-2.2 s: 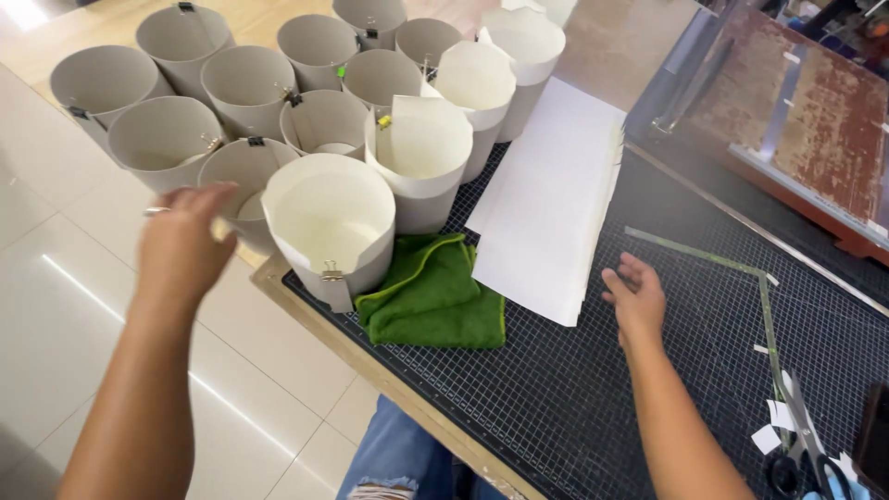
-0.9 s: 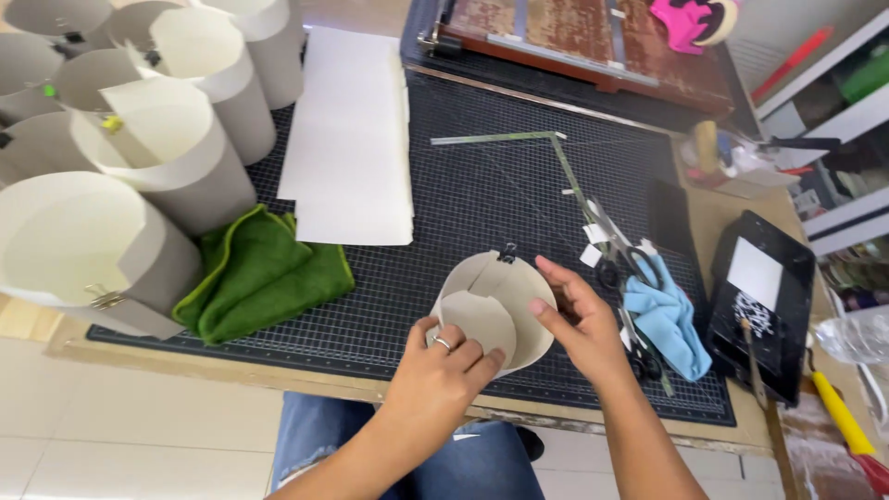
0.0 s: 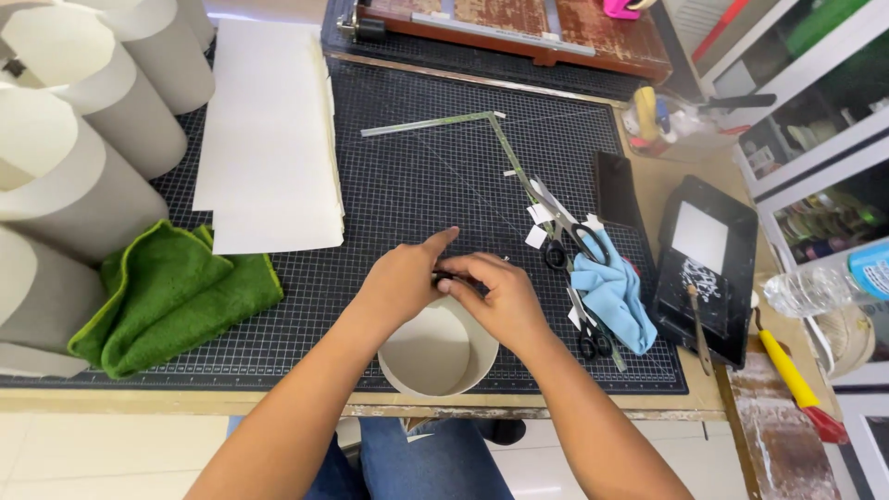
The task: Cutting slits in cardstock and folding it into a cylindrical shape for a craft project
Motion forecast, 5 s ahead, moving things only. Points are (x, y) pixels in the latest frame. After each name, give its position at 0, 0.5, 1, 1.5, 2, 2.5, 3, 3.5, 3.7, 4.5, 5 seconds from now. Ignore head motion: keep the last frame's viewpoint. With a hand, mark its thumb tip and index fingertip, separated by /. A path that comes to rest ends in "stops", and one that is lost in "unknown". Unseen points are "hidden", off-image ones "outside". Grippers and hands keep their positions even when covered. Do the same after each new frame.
gray cardstock cylinder: (439, 340) (440, 337) (434, 337) (434, 335) (440, 334) (439, 324) (433, 325) (437, 286) (441, 298) (446, 302) (466, 319)
black binder clip: (440, 278) (496, 239) (534, 236) stops
gray cardstock strip: hidden hidden hidden (432, 265) (436, 263) (502, 215) stops
wooden glue brush: (699, 329) (699, 329) (699, 329) (699, 329) (699, 329) (699, 329) (699, 329) (699, 329) (699, 329) (699, 324) (746, 275)
left hand: (441, 291)/(452, 236) (437, 290)/(452, 239) (439, 283)/(460, 261) (441, 277)/(450, 241) (428, 288)/(437, 216) (402, 301)/(392, 255) (411, 393)/(344, 341) (440, 358)/(365, 264) (437, 375)/(374, 267) (434, 373)/(378, 268) (461, 406)/(419, 284)
right hand: (442, 284)/(440, 265) (493, 246)/(498, 230) (522, 243)/(537, 214) (446, 282)/(451, 257) (453, 259)/(448, 248) (538, 216)/(557, 209) (437, 271)/(420, 264) (456, 332)/(475, 322) (449, 353)/(472, 335) (678, 357)/(710, 331) (763, 274)/(762, 276)

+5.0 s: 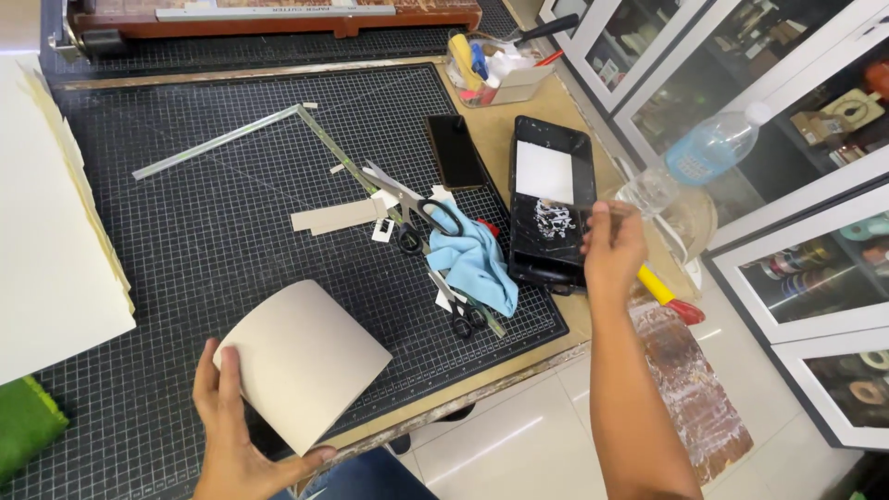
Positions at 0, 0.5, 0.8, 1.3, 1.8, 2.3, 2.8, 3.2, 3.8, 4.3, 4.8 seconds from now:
gray cardstock cylinder: (303, 362) (291, 355) (281, 339) (242, 324) (253, 337) (253, 328) (254, 324) (247, 330) (244, 336) (236, 342) (235, 347)
wooden glue brush: (583, 211) (586, 176) (588, 206) (586, 192) (581, 211) (441, 318) (282, 348) (265, 349) (265, 351) (274, 382) (262, 372)
left hand: (331, 456)/(224, 348) (319, 454)/(201, 347) (277, 420)/(180, 329) (240, 404)/(139, 324) (258, 411)/(155, 339) (243, 398)/(155, 323) (251, 411)/(162, 324) (256, 423)/(161, 327) (250, 435)/(164, 332) (245, 437)/(158, 335) (232, 436)/(151, 338)
right hand: (598, 205)/(599, 207) (595, 169)/(593, 172) (602, 197)/(601, 201) (597, 191)/(595, 196) (604, 199)/(602, 206) (512, 314)/(506, 310) (287, 362)/(281, 350) (262, 352)/(262, 345) (261, 350)/(266, 348) (284, 373)/(287, 381) (256, 375)/(258, 363)

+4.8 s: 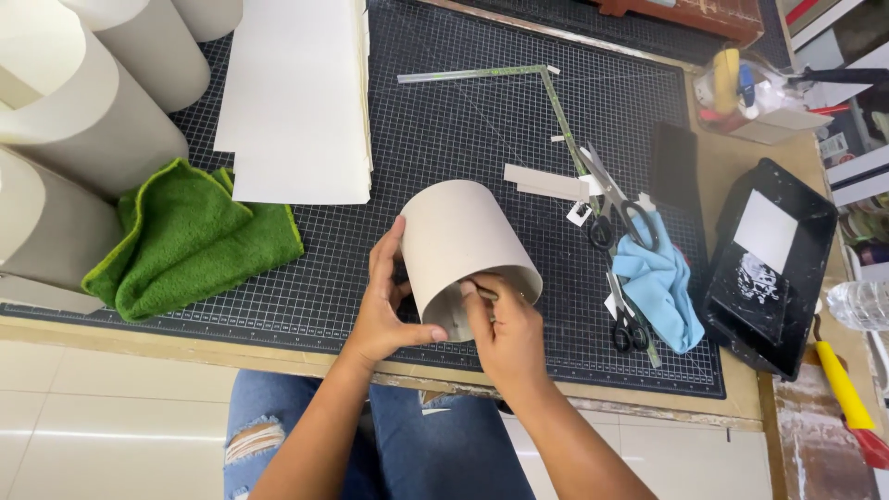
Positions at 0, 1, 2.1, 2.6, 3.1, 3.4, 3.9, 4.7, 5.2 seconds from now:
gray cardstock cylinder: (468, 258) (474, 258) (481, 258) (486, 256) (490, 257) (489, 253) (493, 249) (491, 248) (478, 244)
wooden glue brush: (481, 290) (511, 338) (526, 317) (509, 302) (516, 308) (789, 337) (784, 253) (804, 292) (501, 290)
left hand: (441, 331)/(397, 219) (453, 333)/(406, 220) (468, 340)/(421, 214) (474, 335)/(425, 209) (480, 325)/(433, 206) (470, 307)/(428, 200) (473, 306)/(428, 198) (482, 301)/(428, 194) (469, 305)/(418, 196)
right hand: (469, 291)/(469, 281) (537, 336)/(526, 338) (541, 311)/(530, 323) (529, 313)/(520, 318) (528, 309)/(520, 315) (796, 333)/(798, 337) (805, 249)/(798, 253) (837, 294)/(836, 292) (515, 301)/(506, 304)

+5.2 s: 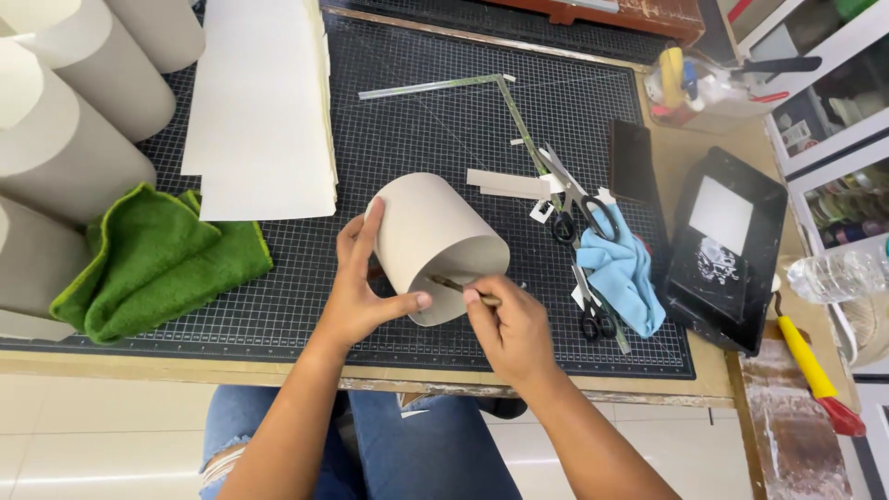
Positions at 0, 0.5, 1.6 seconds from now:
wooden glue brush: (463, 289) (469, 277) (452, 245)
left hand: (432, 305)/(378, 206) (428, 299)/(380, 201) (417, 282)/(380, 193)
right hand: (476, 299)/(469, 302) (470, 271)/(464, 283) (444, 245)/(445, 250)

